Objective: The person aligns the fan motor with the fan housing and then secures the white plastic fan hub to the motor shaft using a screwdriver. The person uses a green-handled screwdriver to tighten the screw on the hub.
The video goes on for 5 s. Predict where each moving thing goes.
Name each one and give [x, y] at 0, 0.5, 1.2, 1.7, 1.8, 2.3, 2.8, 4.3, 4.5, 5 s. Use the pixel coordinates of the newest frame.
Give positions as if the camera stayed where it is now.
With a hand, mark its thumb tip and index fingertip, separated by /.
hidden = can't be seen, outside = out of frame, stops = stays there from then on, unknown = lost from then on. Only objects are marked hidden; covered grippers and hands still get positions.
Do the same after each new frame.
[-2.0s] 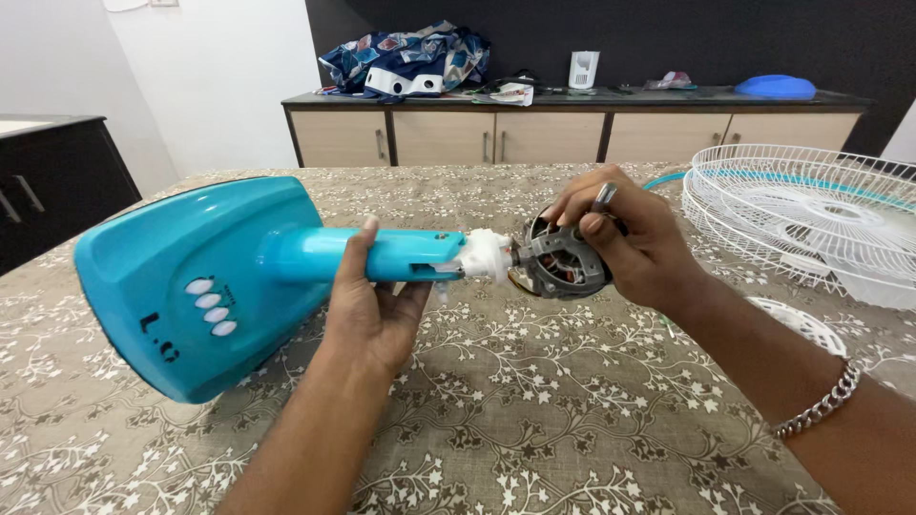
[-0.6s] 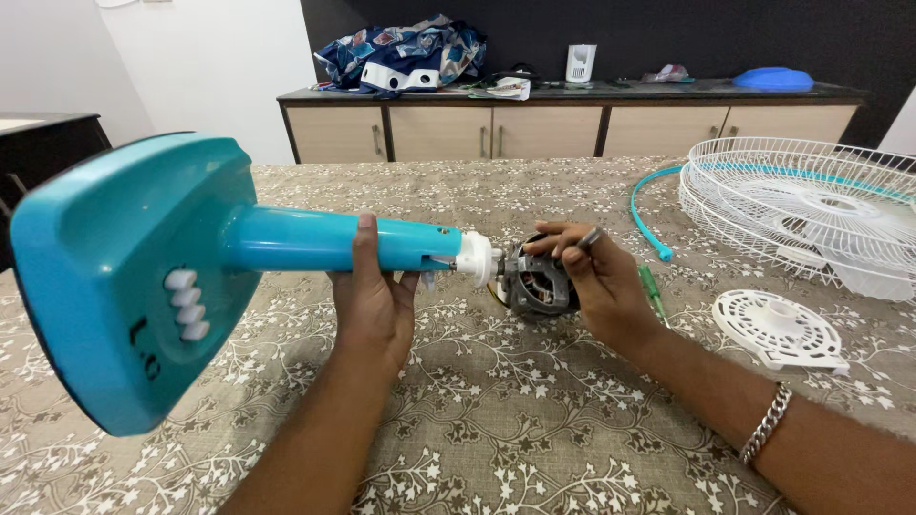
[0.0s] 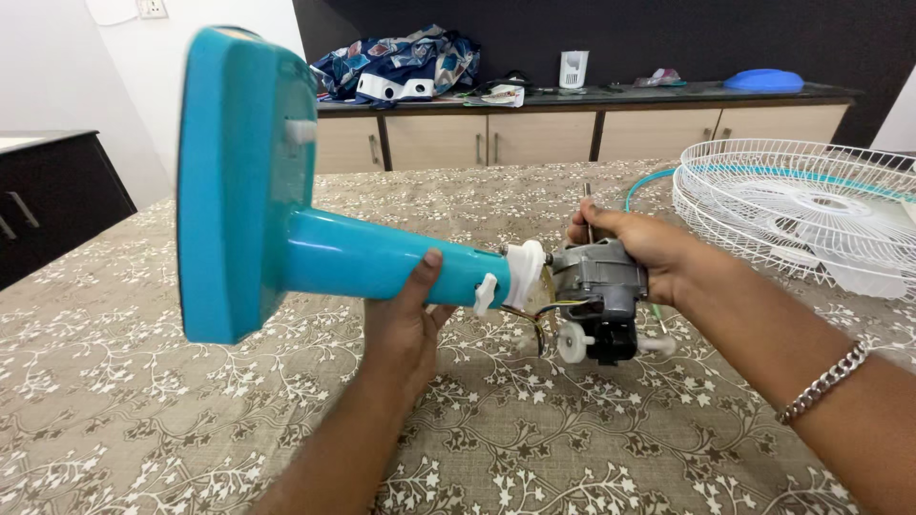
teal fan base and stand: [293, 229] [313, 249] [294, 260] [287, 264] [288, 272] [285, 257] [294, 242] [289, 253] stops
metal fan motor with shaft: [597, 290] [588, 306] [570, 318] [569, 307] stops
left hand: [433, 258]/[408, 244] [425, 260]/[408, 265] [408, 266]/[404, 272] [402, 267]/[406, 271] [402, 268]/[407, 269] [400, 271]/[409, 270] [404, 274]/[409, 276] [411, 269]/[426, 272] [412, 269]/[428, 273] [419, 273]/[430, 286]
right hand: [587, 205]/[579, 223] [588, 223]/[582, 237] [570, 274]/[549, 260] [569, 284]/[568, 262] [572, 283]/[576, 259] [566, 286]/[566, 262] [565, 285]/[567, 257] [561, 287]/[584, 262] [559, 284]/[578, 261] [560, 275]/[561, 260]

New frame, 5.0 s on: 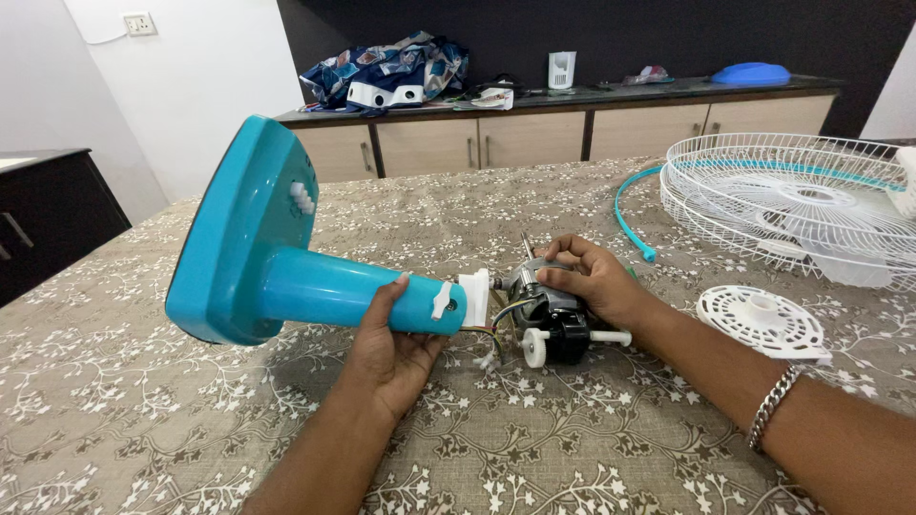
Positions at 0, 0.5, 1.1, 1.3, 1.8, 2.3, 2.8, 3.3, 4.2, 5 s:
teal fan base and stand: [276, 267] [281, 264] [281, 264] [281, 263] [274, 268] [270, 264] [267, 291] [265, 278] [262, 284] [262, 273]
left hand: [402, 279]/[416, 292] [407, 281]/[413, 288] [408, 282]/[412, 291] [410, 283]/[414, 292] [407, 282]/[423, 287] [423, 282]/[426, 286] [408, 281]/[415, 290] [415, 284]/[420, 288] [407, 283]/[413, 286] [416, 285]/[427, 267]
right hand: [544, 274]/[546, 258] [547, 271]/[545, 258] [547, 269]/[544, 258] [548, 270]/[545, 257] [559, 256]/[561, 242] [541, 254]/[538, 271] [523, 253]/[527, 203] [543, 243]/[541, 214] [536, 285]/[543, 240] [563, 241]/[537, 240]

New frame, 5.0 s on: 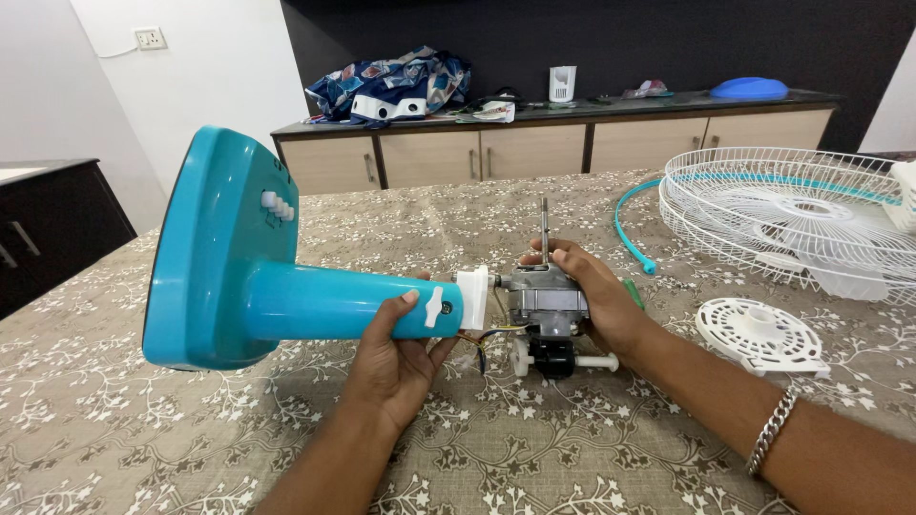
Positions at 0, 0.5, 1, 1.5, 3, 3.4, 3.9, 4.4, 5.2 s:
teal fan base and stand: [261, 283] [261, 284] [262, 286] [269, 295] [289, 285] [289, 282] [261, 263] [232, 275] [202, 338]
metal fan motor with shaft: [548, 308] [550, 308] [548, 307] [541, 308] [536, 305] [538, 298] [530, 251] [502, 271] [494, 278]
left hand: [414, 296]/[425, 277] [415, 297]/[425, 277] [415, 298]/[425, 278] [412, 291]/[415, 294] [415, 291]/[378, 336] [387, 274]/[392, 291] [365, 265]/[384, 259] [315, 253]/[355, 261] [473, 309]/[442, 236]
right hand: [560, 253]/[534, 251] [576, 244]/[539, 245] [565, 252]/[543, 244] [541, 279]/[542, 239] [566, 239]/[560, 280] [525, 250]/[522, 273] [528, 189]/[519, 165] [512, 264]/[510, 250] [515, 269]/[510, 257]

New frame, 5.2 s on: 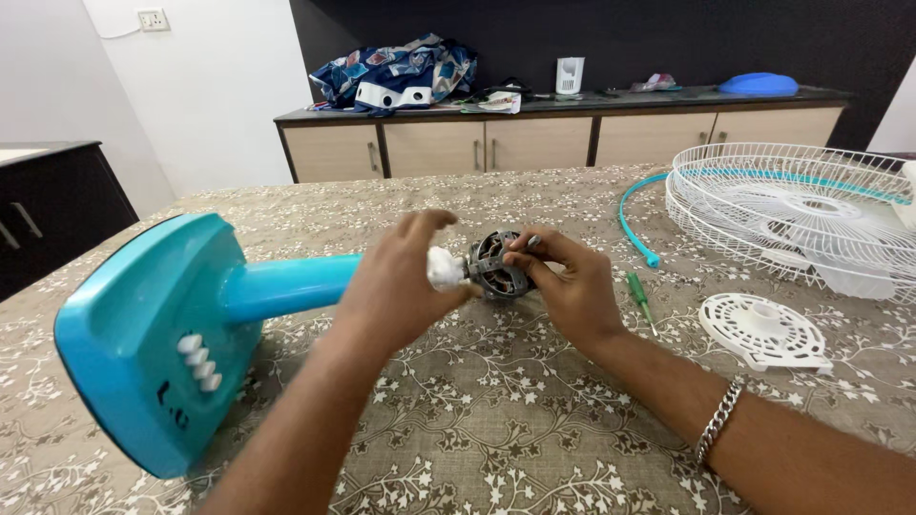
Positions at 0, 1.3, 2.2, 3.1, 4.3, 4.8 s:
metal fan motor with shaft: [499, 266] [517, 273] [499, 280] hidden hidden hidden
white perforated round plastic hub cover: [761, 330] [752, 328] [555, 240] [515, 275] [541, 284] [537, 280]
left hand: [477, 296]/[448, 223] [526, 323]/[497, 235] [529, 323]/[466, 228] [526, 308]/[464, 226] [522, 317]/[528, 231] [532, 335]/[525, 221]
right hand: [520, 258]/[516, 246] [732, 349]/[761, 287] [554, 244]/[576, 235] [516, 260]/[509, 244] [543, 245]/[529, 230] [545, 244]/[535, 231]

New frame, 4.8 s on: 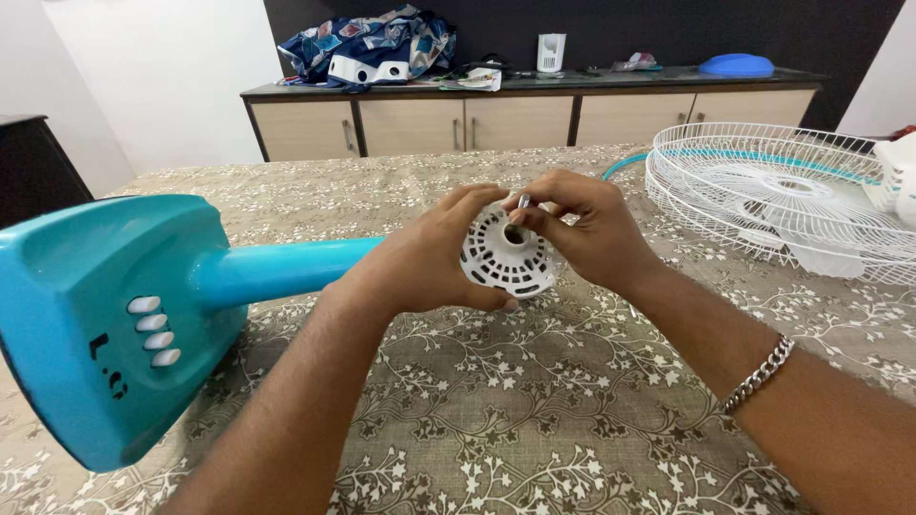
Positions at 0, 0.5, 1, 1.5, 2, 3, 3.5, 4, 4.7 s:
left hand: [509, 314]/[502, 195] [519, 276]/[504, 214] [510, 259]/[504, 219] [519, 264]/[513, 217] [525, 246]/[514, 225] [520, 248]/[511, 225] [524, 238]/[508, 224] stops
right hand: [522, 219]/[512, 206] [522, 225]/[511, 210] [520, 227]/[511, 214] [521, 222]/[510, 213] [522, 221]/[511, 211] [518, 226]/[512, 214] [517, 228]/[509, 214] [519, 229]/[513, 217] [633, 182]/[629, 184]

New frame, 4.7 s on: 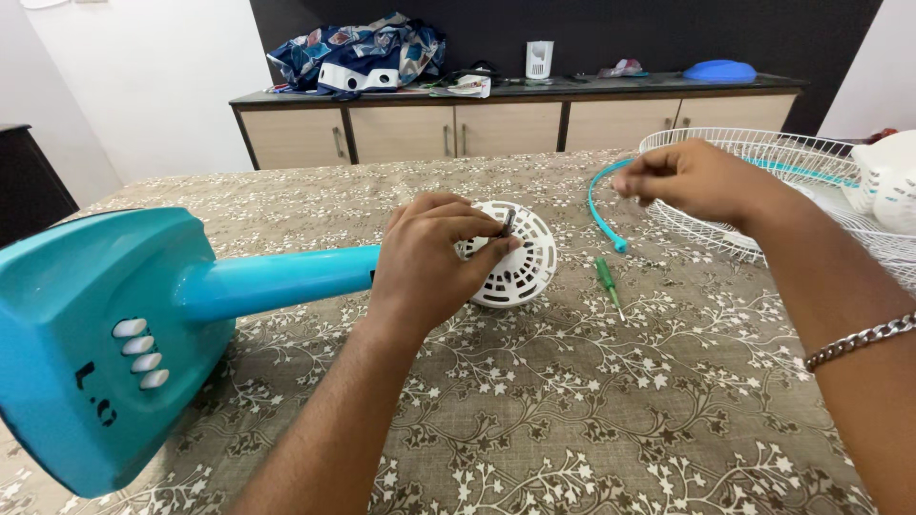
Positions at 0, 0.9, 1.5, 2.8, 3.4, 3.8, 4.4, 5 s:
small metal screw: hidden hidden [652, 265] [629, 274] [633, 278] [624, 278] [590, 190] [500, 213]
right hand: [623, 186]/[620, 188] [669, 288]/[685, 291] [655, 276]/[660, 277] [638, 279]/[632, 276] [638, 266]/[636, 252] [626, 286]/[634, 283] [598, 195]/[596, 200] [511, 217]/[505, 224]

